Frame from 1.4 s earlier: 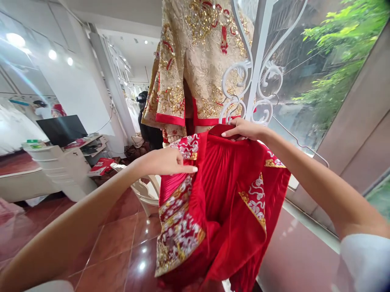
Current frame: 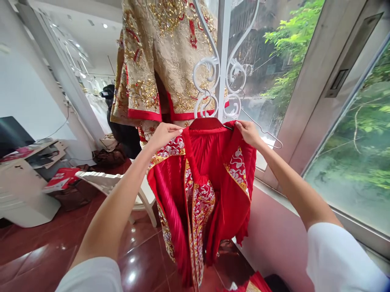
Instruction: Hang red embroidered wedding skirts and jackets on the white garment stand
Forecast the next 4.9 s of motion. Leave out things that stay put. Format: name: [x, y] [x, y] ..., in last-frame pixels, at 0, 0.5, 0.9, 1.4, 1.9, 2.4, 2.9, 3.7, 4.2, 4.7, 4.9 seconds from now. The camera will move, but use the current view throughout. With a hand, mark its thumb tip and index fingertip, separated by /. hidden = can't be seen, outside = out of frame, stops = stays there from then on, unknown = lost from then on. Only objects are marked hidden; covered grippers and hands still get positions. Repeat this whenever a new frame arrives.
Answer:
red embroidered skirt: [204, 187] [208, 188] [209, 190] [205, 187] [207, 187] [206, 189] [202, 182] [198, 182] stops
left hand: [185, 132]/[185, 130] [183, 133]/[182, 134] [181, 134]/[180, 138] [180, 129]/[177, 129] [169, 134]/[169, 142] [198, 181]/[190, 168] [186, 197]/[181, 195] [183, 209]/[182, 196] [190, 207]/[190, 199] [183, 210]/[188, 206] [196, 225]/[194, 218]

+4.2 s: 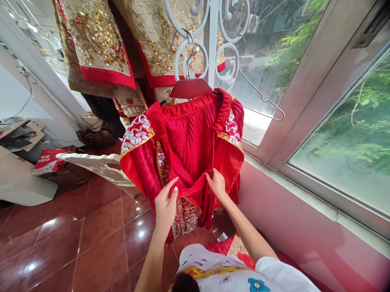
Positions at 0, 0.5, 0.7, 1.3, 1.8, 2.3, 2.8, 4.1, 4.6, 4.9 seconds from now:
left hand: [177, 187]/[178, 179] [169, 190]/[175, 186] [184, 203]/[182, 197] [212, 183]/[214, 186] [207, 189]/[208, 192] [196, 172]/[199, 177] [214, 165]/[208, 172] [215, 172]/[216, 177] [187, 187]/[197, 197] [168, 193]/[168, 203]
right hand: [207, 173]/[209, 173] [207, 174]/[207, 176] [209, 177]/[211, 181] [211, 179]/[211, 183] [205, 178]/[206, 183] [209, 163]/[216, 166] [206, 179]/[206, 179] [233, 169]/[228, 172] [242, 158]/[239, 163] [238, 160]/[237, 167]

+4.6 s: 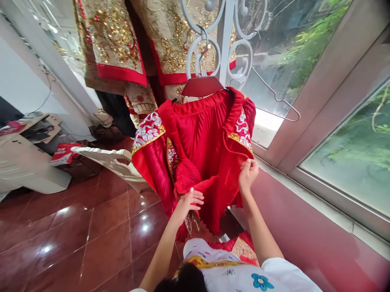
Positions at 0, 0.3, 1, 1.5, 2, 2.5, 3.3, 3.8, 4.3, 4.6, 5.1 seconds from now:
left hand: [193, 186]/[202, 196] [174, 190]/[174, 200] [199, 193]/[199, 200] [192, 182]/[193, 168] [203, 186]/[196, 181] [204, 159]/[198, 159] [223, 152]/[217, 136] [220, 179]/[222, 177] [220, 179]/[219, 180] [217, 179]/[214, 182] [228, 183]/[224, 184]
right hand: [250, 160]/[246, 164] [245, 161]/[244, 168] [228, 160]/[228, 160] [235, 168]/[236, 167] [223, 164]/[227, 169] [226, 177]/[229, 177] [229, 175]/[228, 181] [225, 179]/[224, 183] [221, 184]/[222, 182] [217, 181]/[218, 185] [228, 188]/[230, 196]

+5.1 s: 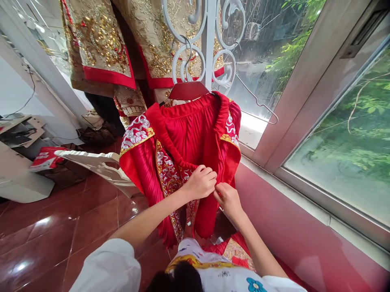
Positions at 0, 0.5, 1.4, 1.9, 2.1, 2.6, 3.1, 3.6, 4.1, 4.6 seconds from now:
red embroidered skirt: [184, 164] [185, 165] [192, 163] [193, 163] [194, 164] [194, 167] stops
left hand: [215, 183]/[212, 184] [226, 194]/[225, 197] [233, 198]/[233, 201] [236, 195]/[231, 201] [227, 198]/[224, 202] [219, 167]/[215, 170] [233, 175]/[224, 174] [230, 173]/[230, 174] [224, 173]/[221, 175] [229, 171]/[226, 177]
right hand: [215, 187]/[217, 196] [229, 195]/[225, 195] [240, 204]/[235, 199] [240, 198]/[235, 198] [236, 198]/[233, 201] [253, 200]/[250, 209] [251, 200]/[249, 204] [247, 203]/[244, 207] [240, 201]/[239, 205] [242, 202]/[240, 206]

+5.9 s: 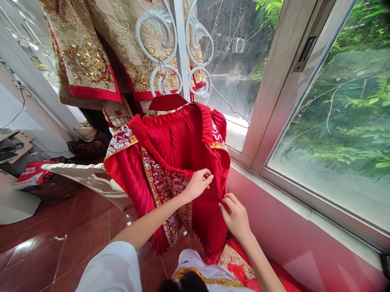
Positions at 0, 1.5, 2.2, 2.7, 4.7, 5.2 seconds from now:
red embroidered skirt: [175, 172] [179, 178] [181, 176] [178, 174] [176, 179] [172, 182]
left hand: [213, 176]/[212, 179] [203, 148]/[203, 149] [205, 150]/[203, 152] [192, 158]/[190, 157] [128, 115]/[132, 123] [127, 115]/[130, 122]
right hand: [224, 203]/[221, 207] [217, 160]/[219, 166] [224, 174]/[224, 180] [209, 157]/[208, 156] [200, 98]/[203, 108] [199, 95]/[202, 108]

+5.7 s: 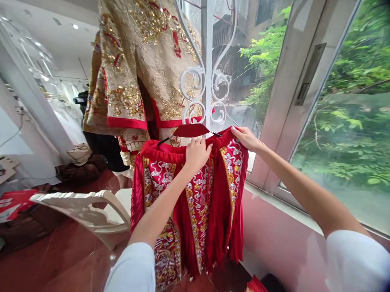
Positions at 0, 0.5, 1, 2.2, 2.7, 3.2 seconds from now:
red embroidered skirt: [192, 204] [195, 202] [200, 201] [205, 202] [200, 206] [186, 200]
left hand: [211, 146]/[206, 144] [203, 131]/[201, 122] [206, 129]/[205, 122] [193, 138]/[194, 126] [153, 155]/[152, 163] [165, 106]/[161, 114]
right hand: [229, 127]/[228, 138] [234, 123]/[234, 133] [226, 123]/[223, 129] [247, 153]/[245, 154] [195, 134]/[201, 133] [186, 136]/[197, 136]

